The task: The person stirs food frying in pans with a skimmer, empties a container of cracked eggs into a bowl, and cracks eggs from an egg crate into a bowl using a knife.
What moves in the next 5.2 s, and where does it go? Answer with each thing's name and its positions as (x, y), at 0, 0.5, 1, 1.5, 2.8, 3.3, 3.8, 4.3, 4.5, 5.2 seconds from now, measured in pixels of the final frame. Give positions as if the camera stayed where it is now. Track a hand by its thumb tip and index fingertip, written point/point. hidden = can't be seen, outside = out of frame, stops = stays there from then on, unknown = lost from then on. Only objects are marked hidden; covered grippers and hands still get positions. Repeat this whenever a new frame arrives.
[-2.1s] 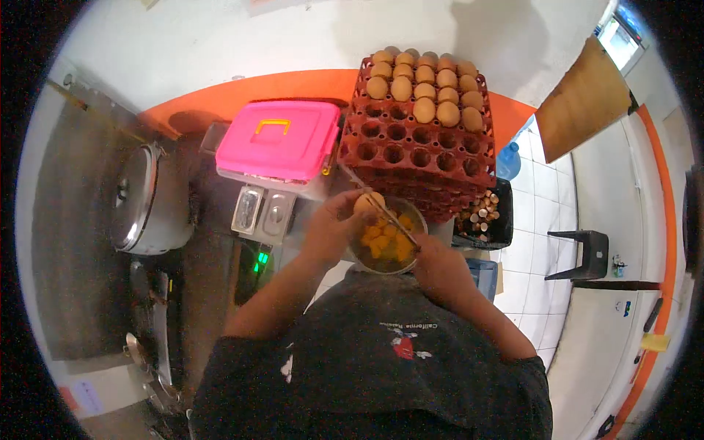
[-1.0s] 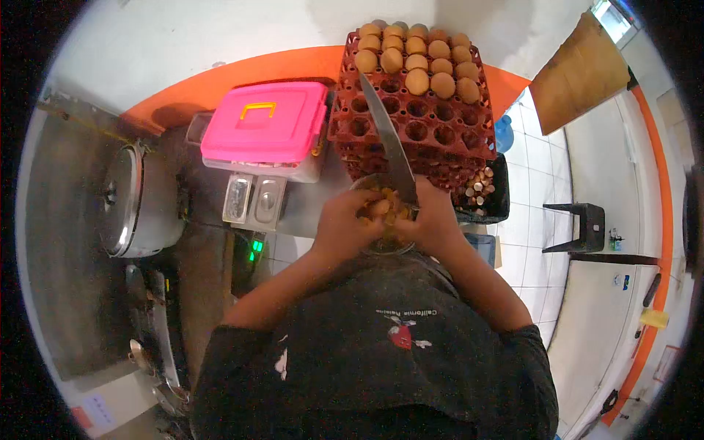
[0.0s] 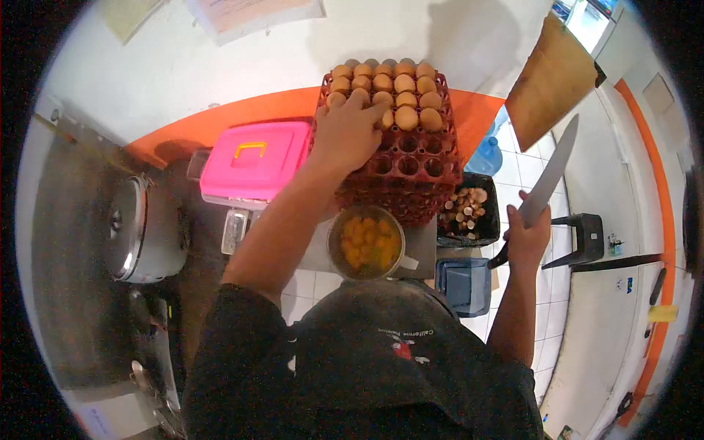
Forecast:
large kitchen knife: (541, 192) (466, 184) (355, 218) (353, 190) (496, 173) (493, 194) (371, 225) (356, 179) (346, 184) (354, 192)
brown egg: (385, 118) (380, 112) (345, 209) (359, 242) (460, 185) hidden hidden hidden hidden hidden
brown egg: (407, 118) (407, 118) (407, 118) (407, 118) (407, 118) (405, 120) (342, 205) (340, 221) (346, 230) (355, 241)
left hand: (378, 124)/(385, 101) (378, 123)/(379, 95) (344, 214)/(344, 195) (352, 244)/(353, 231) (422, 191)/(419, 167) (412, 130)/(407, 110) (338, 211)/(339, 191) (336, 224)/(338, 207) (342, 231)/(347, 216) (350, 249)/(351, 229)
right hand: (508, 206)/(524, 198) (461, 231)/(464, 214) (399, 262)/(390, 241) (362, 251)/(367, 221) (460, 198)/(475, 186) (478, 235)/(484, 219) (403, 261)/(392, 241) (364, 239)/(367, 213) (355, 244)/(361, 216) (363, 249)/(365, 221)

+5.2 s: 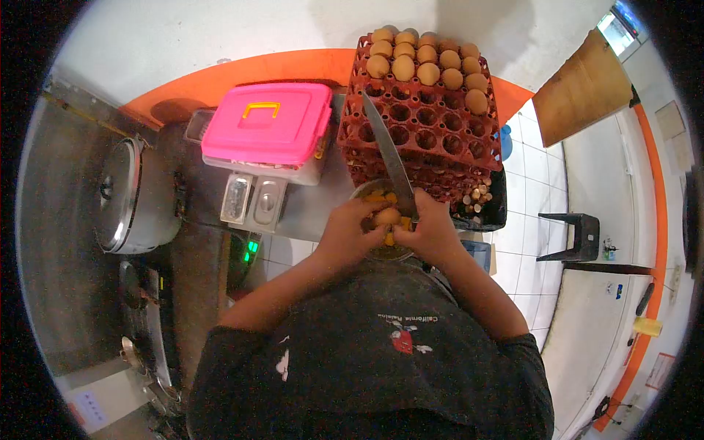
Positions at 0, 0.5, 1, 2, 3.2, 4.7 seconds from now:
large kitchen knife: (394, 165) (390, 165) (394, 163) (535, 201) (411, 160) (563, 179)
brown egg: (386, 218) (386, 216) (390, 204) hidden hidden hidden
brown egg: (476, 101) (476, 101) (476, 101) hidden (390, 216) (523, 167)
left hand: (384, 227)/(384, 205) (385, 223)/(383, 198) (382, 211)/(382, 191) (482, 105)/(486, 97) (392, 222)/(392, 197) (386, 72)/(390, 54)
right hand: (398, 228)/(402, 197) (393, 226)/(399, 197) (406, 221)/(412, 190) (512, 229)/(521, 217) (405, 233)/(416, 199) (540, 180)/(552, 174)

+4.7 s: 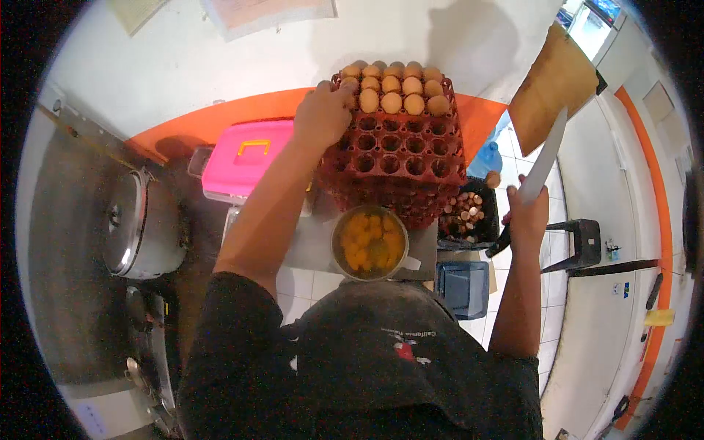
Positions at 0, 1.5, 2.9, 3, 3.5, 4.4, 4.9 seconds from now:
large kitchen knife: (533, 183) (371, 189) (488, 194) (473, 192) (369, 218) (368, 187) (401, 184)
brown egg: (348, 100) (365, 239) hidden hidden hidden hidden hidden
brown egg: (368, 100) (368, 100) (370, 101) (370, 96) (359, 209) (364, 242) (377, 230)
left hand: (349, 107)/(352, 90) (363, 245)/(360, 222) (370, 102)/(374, 86) (371, 105)/(373, 83) (362, 214)/(360, 197) (360, 245)/(358, 228) (369, 235)/(365, 218)
right hand: (509, 188)/(522, 181) (377, 248)/(382, 217) (471, 240)/(478, 222) (463, 239)/(467, 221) (404, 263)/(396, 244) (374, 244)/(377, 216) (387, 240)/(401, 211)

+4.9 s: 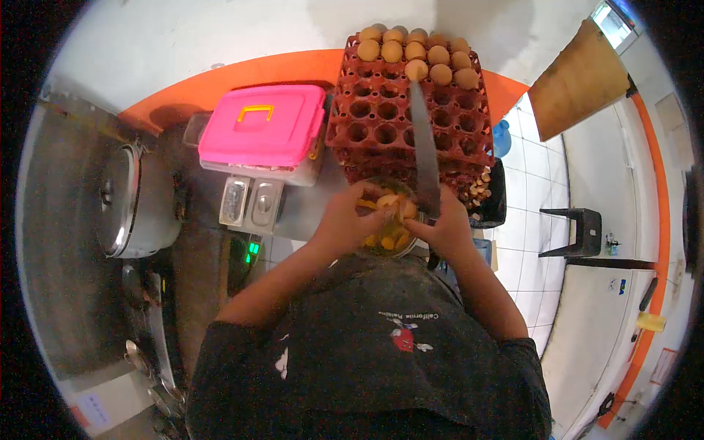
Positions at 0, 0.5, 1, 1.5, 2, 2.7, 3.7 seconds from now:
large kitchen knife: (426, 159) (546, 183) (531, 200) (399, 194) (390, 159) (386, 166) (572, 193)
brown egg: (416, 70) (416, 70) (419, 71) (392, 184) (379, 220) (382, 219) (521, 175)
left hand: (389, 214)/(384, 193) (515, 202)/(522, 169) (420, 74)/(426, 55) (396, 188)/(392, 167) (378, 230)/(378, 206) (379, 228)/(376, 209) (454, 85)/(460, 73)
right hand: (407, 219)/(423, 188) (520, 189)/(531, 185) (509, 230)/(518, 218) (441, 247)/(431, 225) (389, 230)/(400, 197) (394, 225)/(398, 196) (539, 202)/(556, 191)

